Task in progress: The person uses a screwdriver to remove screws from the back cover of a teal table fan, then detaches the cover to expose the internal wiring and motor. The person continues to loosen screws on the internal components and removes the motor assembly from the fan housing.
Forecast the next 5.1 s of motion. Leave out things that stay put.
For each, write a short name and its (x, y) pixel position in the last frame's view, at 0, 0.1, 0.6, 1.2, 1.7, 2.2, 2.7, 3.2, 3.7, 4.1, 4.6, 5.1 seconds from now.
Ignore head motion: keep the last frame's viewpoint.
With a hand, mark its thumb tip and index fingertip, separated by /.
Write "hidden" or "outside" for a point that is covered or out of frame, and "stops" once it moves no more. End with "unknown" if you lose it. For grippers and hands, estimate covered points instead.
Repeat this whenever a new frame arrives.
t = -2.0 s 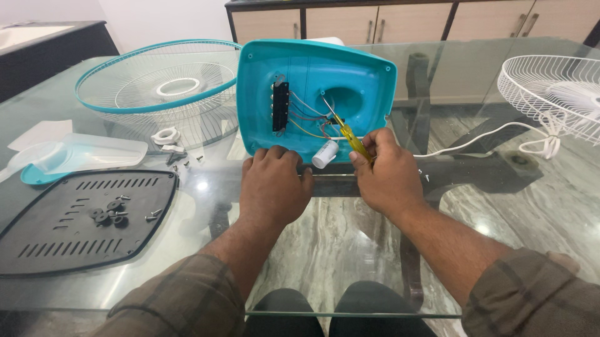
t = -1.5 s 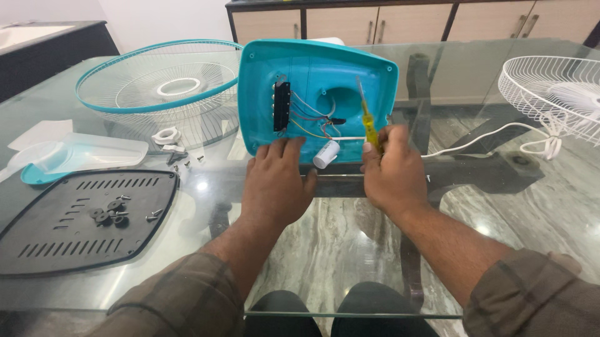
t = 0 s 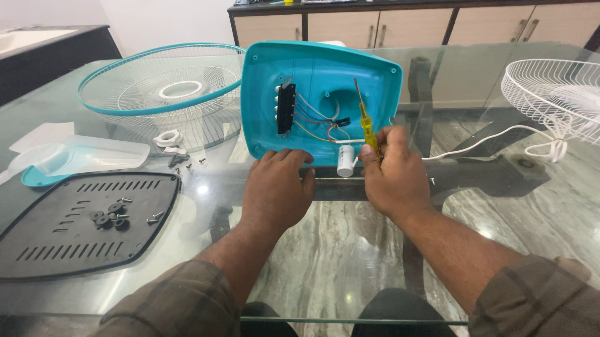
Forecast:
yellow-handled screwdriver: (367, 124) (366, 124) (371, 120) (336, 167) (364, 149) (373, 143) (364, 148) (364, 146) (365, 144) (375, 140) (376, 142) (356, 157)
teal table fan body: (322, 101) (321, 101) (322, 100) (319, 101) (321, 100) (319, 102) (320, 101) (321, 101) (322, 100) (322, 101) (321, 101) (333, 105)
black switch block with white buttons: (285, 109) (285, 109) (285, 109) (285, 109) (285, 109) (285, 109) (286, 104) (286, 105) (306, 119) (318, 165) (318, 176) (318, 176)
left hand: (310, 172)/(309, 161) (310, 172)/(309, 161) (304, 168)/(301, 156) (283, 157)/(243, 119) (285, 163)/(258, 131) (294, 166)/(263, 125) (289, 125)/(271, 108) (277, 120)/(274, 114) (289, 133)/(289, 125) (292, 174)/(307, 170) (265, 168)/(256, 145) (276, 171)/(253, 137)
right hand: (364, 145)/(378, 140) (364, 145)/(379, 140) (371, 143)/(376, 131) (333, 176)/(341, 151) (367, 166)/(377, 153) (363, 159)/(382, 150) (359, 162)/(376, 152) (354, 163)/(374, 153) (357, 162)/(375, 150) (359, 164)/(381, 151) (366, 161)/(384, 148) (357, 165)/(367, 154)

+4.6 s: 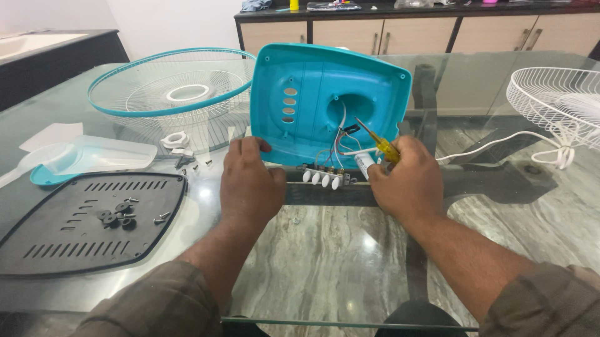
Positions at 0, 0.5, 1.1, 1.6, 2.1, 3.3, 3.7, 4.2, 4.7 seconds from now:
yellow-handled screwdriver: (383, 146) (364, 161) (353, 170) (346, 181) (345, 180) (372, 166) (406, 143) (405, 144) (338, 181)
teal table fan body: (330, 105) (342, 109) (388, 104) (388, 103) (388, 103) (413, 99) (428, 89) stops
left hand: (274, 170)/(265, 147) (284, 173)/(262, 140) (303, 192)/(324, 142) (261, 167)/(215, 138) (280, 172)/(246, 144) (342, 190)/(351, 162) (266, 168)/(265, 151) (267, 174)/(261, 157) (268, 169)/(263, 154)
right hand: (373, 164)/(391, 152) (365, 168)/(374, 158) (354, 173)/(366, 170) (346, 181)/(359, 176) (348, 185)/(358, 178) (351, 157)/(359, 145) (386, 135)/(401, 125) (389, 138)/(406, 125) (328, 172)/(335, 154)

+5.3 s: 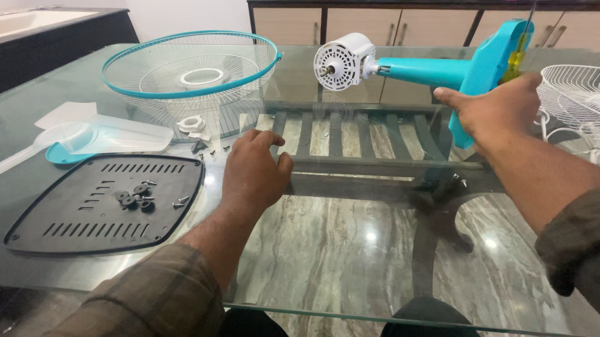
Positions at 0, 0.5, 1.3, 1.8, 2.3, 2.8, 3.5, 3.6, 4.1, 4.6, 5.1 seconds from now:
yellow-handled screwdriver: (516, 58) (528, 59) outside (454, 107) (413, 136) (415, 135) stops
teal table fan body: (464, 77) (467, 78) (468, 84) (470, 82) (470, 82) (472, 81) (472, 78) (473, 80) (479, 87) (497, 93) (493, 88)
left hand: (283, 157)/(278, 144) (283, 157)/(277, 144) (285, 160)/(259, 115) (286, 160)/(264, 115) (314, 156)/(300, 161) (323, 135)/(323, 157) (305, 73)/(293, 102) (305, 54)/(289, 82) (300, 45)/(285, 78) (311, 94)/(297, 117) (311, 126)/(300, 147)
right hand: (443, 94)/(515, 80) (464, 110)/(489, 100) (560, 96)/(553, 76) (427, 124)/(457, 114) (400, 154)/(426, 140) (402, 153)/(429, 142) (402, 151)/(430, 137) stops

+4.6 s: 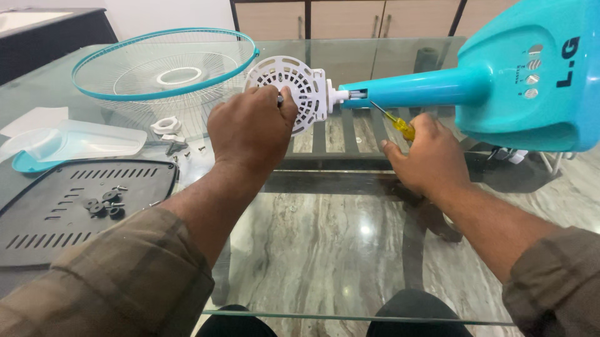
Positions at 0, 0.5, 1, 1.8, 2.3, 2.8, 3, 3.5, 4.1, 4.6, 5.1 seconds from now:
yellow-handled screwdriver: (401, 125) (400, 128) (398, 128) (325, 179) (290, 169) (261, 173) (161, 165) (46, 206) stops
left hand: (289, 92)/(276, 116) (292, 125)/(282, 145) (295, 165)/(282, 167) (303, 186)/(296, 177) (287, 181)/(273, 182) (247, 178)/(236, 190) (148, 174)/(139, 183) (40, 220)/(21, 228) (118, 184)/(80, 165) (275, 176)/(254, 132) (289, 129)/(279, 148)
right hand: (386, 146)/(413, 131) (384, 147)/(413, 129) (386, 149)/(411, 134) (349, 191)/(345, 172) (364, 165)/(383, 147) (366, 170)/(385, 152) (355, 172)/(373, 145) (247, 213)/(254, 169) (258, 214)/(265, 184) (347, 190)/(355, 154) (378, 174)/(398, 151)

